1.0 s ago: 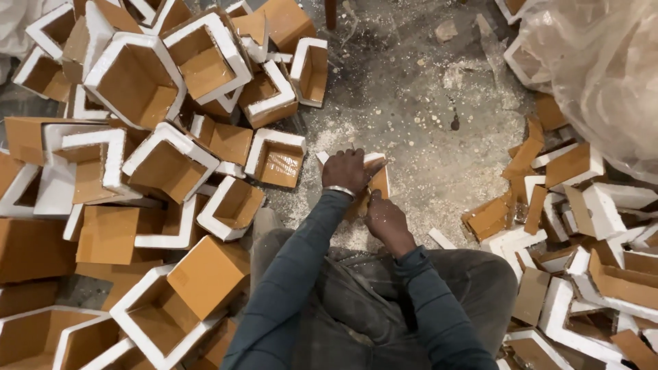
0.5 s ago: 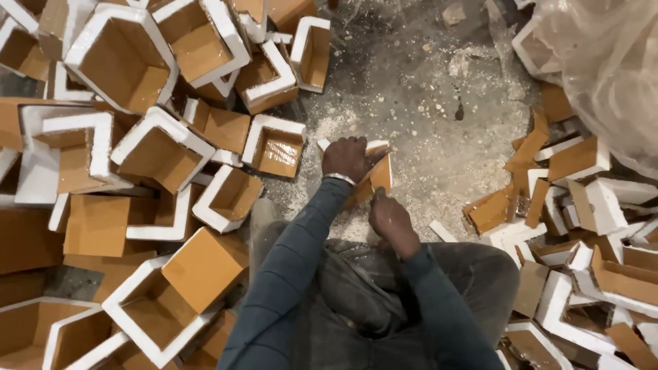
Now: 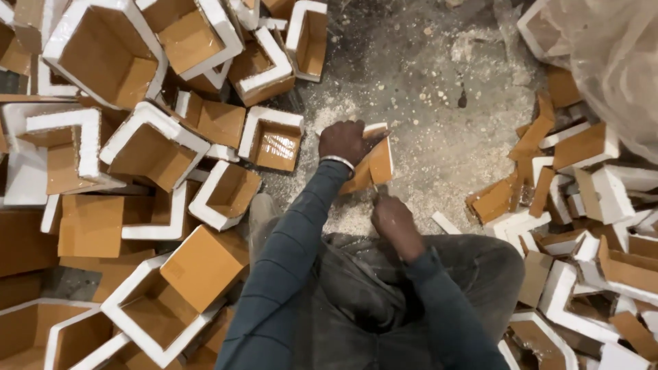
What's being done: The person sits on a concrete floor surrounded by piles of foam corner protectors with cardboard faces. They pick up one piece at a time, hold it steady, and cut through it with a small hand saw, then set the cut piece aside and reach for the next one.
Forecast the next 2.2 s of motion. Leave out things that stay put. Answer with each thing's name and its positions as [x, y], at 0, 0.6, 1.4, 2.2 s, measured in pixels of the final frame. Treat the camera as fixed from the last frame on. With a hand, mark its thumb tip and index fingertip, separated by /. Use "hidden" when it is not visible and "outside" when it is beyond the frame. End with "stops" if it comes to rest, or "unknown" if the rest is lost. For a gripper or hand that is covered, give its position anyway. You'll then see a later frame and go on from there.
small hand saw: [379, 189] [376, 189] [385, 210] [373, 193]
left hand: [381, 137]/[358, 139] [384, 130]/[357, 137] [374, 121]/[348, 136] [375, 123]/[346, 139]
right hand: [377, 211]/[381, 196] [374, 201]/[378, 193] [386, 239]/[394, 220] [371, 205]/[376, 198]

